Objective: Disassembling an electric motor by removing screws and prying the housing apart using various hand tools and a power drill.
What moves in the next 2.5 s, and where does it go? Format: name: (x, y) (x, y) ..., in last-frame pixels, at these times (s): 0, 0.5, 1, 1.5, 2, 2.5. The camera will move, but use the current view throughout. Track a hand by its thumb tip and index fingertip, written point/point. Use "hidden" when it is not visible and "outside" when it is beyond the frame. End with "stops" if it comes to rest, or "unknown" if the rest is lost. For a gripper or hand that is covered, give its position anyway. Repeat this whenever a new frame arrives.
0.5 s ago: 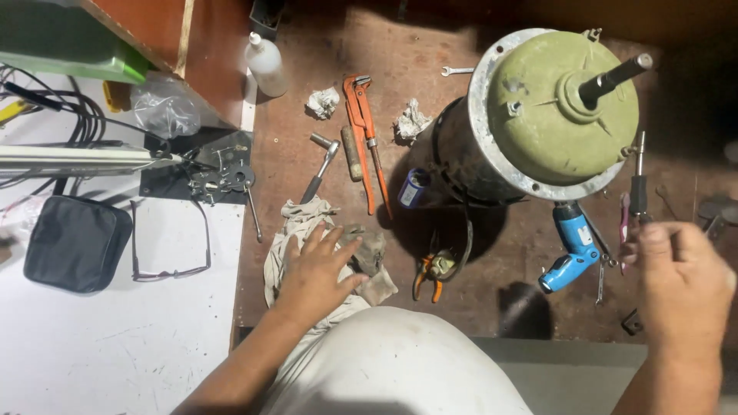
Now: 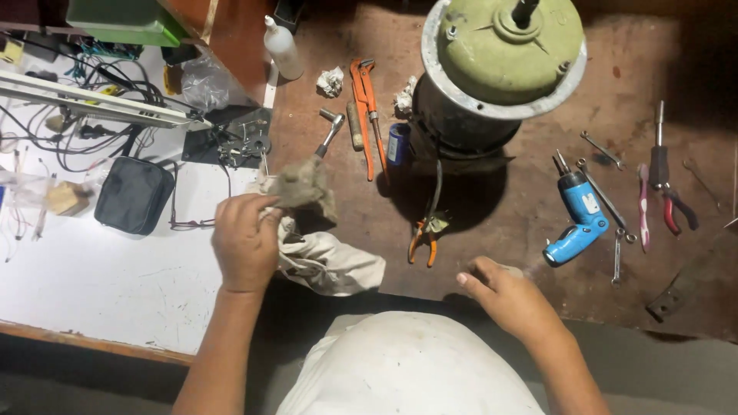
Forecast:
dirty beige and grey rag: (309, 231) (345, 272) (247, 285) (192, 238) stops
left hand: (278, 209)/(279, 206) (362, 347)/(324, 262) (242, 287)/(241, 274) (229, 261)/(199, 243) stops
right hand: (461, 276)/(472, 278) (330, 253)/(331, 243) (302, 328)/(285, 269) outside outside/(576, 21) outside

